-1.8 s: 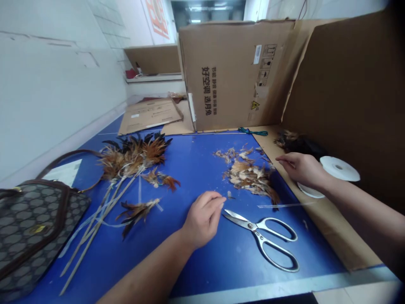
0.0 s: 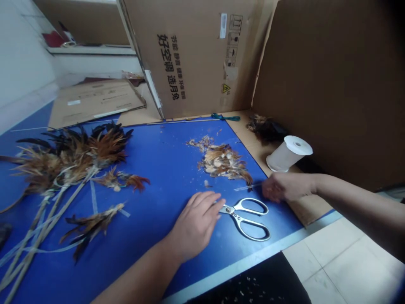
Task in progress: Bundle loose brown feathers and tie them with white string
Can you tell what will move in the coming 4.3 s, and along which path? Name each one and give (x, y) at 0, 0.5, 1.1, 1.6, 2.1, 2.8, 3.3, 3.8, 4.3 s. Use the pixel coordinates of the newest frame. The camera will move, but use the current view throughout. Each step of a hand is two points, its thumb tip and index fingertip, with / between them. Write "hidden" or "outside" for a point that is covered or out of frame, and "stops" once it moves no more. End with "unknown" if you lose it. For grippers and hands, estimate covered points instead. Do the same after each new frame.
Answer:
silver metal scissors: (239, 215) (237, 216) (203, 175) (180, 166) (173, 166) (216, 194) (235, 213) (261, 207) (261, 202)
bunch of loose brown feathers: (223, 162) (223, 162) (220, 162) (204, 159) (201, 153) (213, 151) (217, 147) (213, 148) (220, 148)
short strip of white string: (249, 187) (253, 182) (256, 169) (247, 159) stops
left hand: (216, 216)/(227, 202) (213, 215)/(231, 199) (183, 190)/(191, 171) (159, 184)/(163, 164) (153, 183)/(158, 164) (190, 200)/(205, 185) (212, 217)/(225, 203) (242, 220)/(247, 205) (240, 212)/(252, 197)
right hand: (273, 195)/(272, 201) (276, 188)/(266, 187) (241, 192)/(225, 180) (238, 301)/(201, 277) (197, 182)/(186, 168) (231, 158)/(227, 158) (224, 158)/(219, 158) (223, 148)/(218, 150) (235, 146)/(227, 146)

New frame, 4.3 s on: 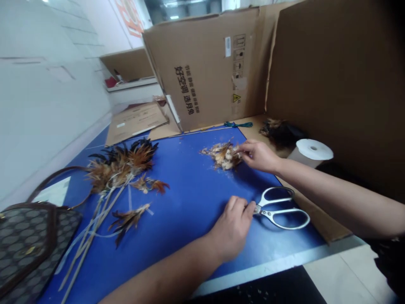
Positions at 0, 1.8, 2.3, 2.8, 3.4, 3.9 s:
silver metal scissors: (268, 210) hidden hidden (294, 198) stops
bunch of loose brown feathers: (225, 156) (207, 164) (207, 164) (207, 164) (224, 162) (222, 166)

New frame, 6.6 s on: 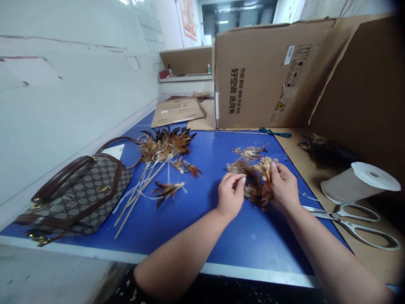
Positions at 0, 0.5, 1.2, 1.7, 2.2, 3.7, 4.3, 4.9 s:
bunch of loose brown feathers: (265, 179) (256, 180) (257, 182) (256, 182) (260, 181) (261, 178) (259, 178) (255, 180)
left hand: (243, 179)/(246, 175) (255, 187)/(257, 183) (242, 176)/(239, 177) (245, 179)/(242, 180) (240, 174)/(240, 176) (240, 174)/(239, 175) (245, 179)/(243, 174) (247, 179)/(246, 178)
right hand: (272, 161)/(267, 168) (259, 168)/(257, 181) (260, 167)/(258, 181) (248, 179)/(247, 179) (251, 174)/(252, 176) (254, 180)/(254, 181) (253, 179)/(255, 184) (249, 182)/(250, 186)

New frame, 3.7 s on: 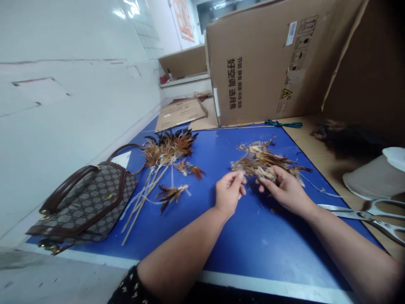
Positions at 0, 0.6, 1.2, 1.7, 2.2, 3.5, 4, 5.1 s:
bunch of loose brown feathers: (267, 176) (264, 176) (259, 178) (265, 176) (262, 177) (263, 177) (259, 183) (258, 185)
left hand: (244, 172)/(244, 174) (250, 178)/(248, 173) (252, 177)/(251, 176) (235, 168)/(235, 169) (244, 173)/(244, 173) (237, 167)/(237, 169) (252, 178)/(251, 176) (250, 178)/(248, 179)
right hand: (261, 178)/(261, 179) (259, 177)/(262, 182) (255, 181)/(257, 185) (259, 177)/(261, 184) (259, 179)/(262, 187) (261, 177)/(264, 185) (255, 183)/(257, 192) (254, 185)/(255, 192)

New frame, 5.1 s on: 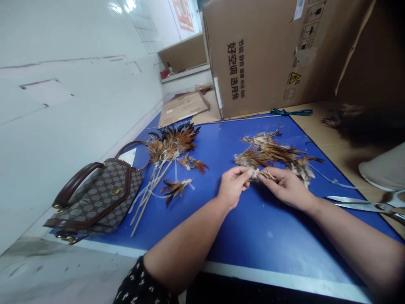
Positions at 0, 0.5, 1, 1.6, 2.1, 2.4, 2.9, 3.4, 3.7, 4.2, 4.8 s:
bunch of loose brown feathers: (263, 177) (263, 180) (270, 170) (273, 169) (271, 176) (272, 174) (269, 178) (271, 172) (266, 172) (263, 175) (265, 176)
left hand: (254, 170)/(252, 172) (260, 173)/(257, 175) (232, 156)/(231, 161) (252, 167)/(251, 170) (263, 175)/(260, 180) (265, 177)/(264, 186) (258, 174)/(258, 177) (255, 169)/(254, 173) (255, 169)/(255, 174) (256, 170)/(258, 171) (243, 163)/(243, 166)
right hand: (258, 177)/(260, 184) (256, 183)/(258, 189) (262, 171)/(268, 179) (268, 166)/(263, 166) (262, 177)/(256, 172) (261, 175)/(259, 178) (261, 179)/(253, 173) (269, 166)/(263, 171) (259, 173)/(263, 180) (257, 179)/(263, 188) (259, 177)/(262, 186)

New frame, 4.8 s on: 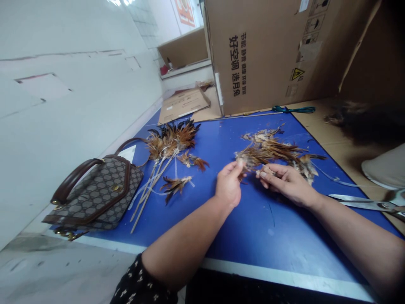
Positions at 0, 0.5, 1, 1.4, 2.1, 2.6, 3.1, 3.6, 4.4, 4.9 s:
left hand: (245, 160)/(244, 164) (254, 166)/(255, 167) (261, 171)/(262, 168) (248, 162)/(248, 164) (255, 167)/(254, 169) (243, 160)/(243, 162) (258, 169)/(259, 167) (251, 165)/(252, 165) (257, 167)/(259, 169) (256, 166)/(257, 168)
right hand: (260, 174)/(263, 184) (261, 172)/(260, 170) (260, 171)/(265, 176) (261, 169)/(260, 174) (258, 173)/(259, 172) (264, 166)/(264, 169) (261, 168)/(261, 169) (260, 172)/(260, 168) (259, 171)/(261, 172) (258, 173)/(259, 176)

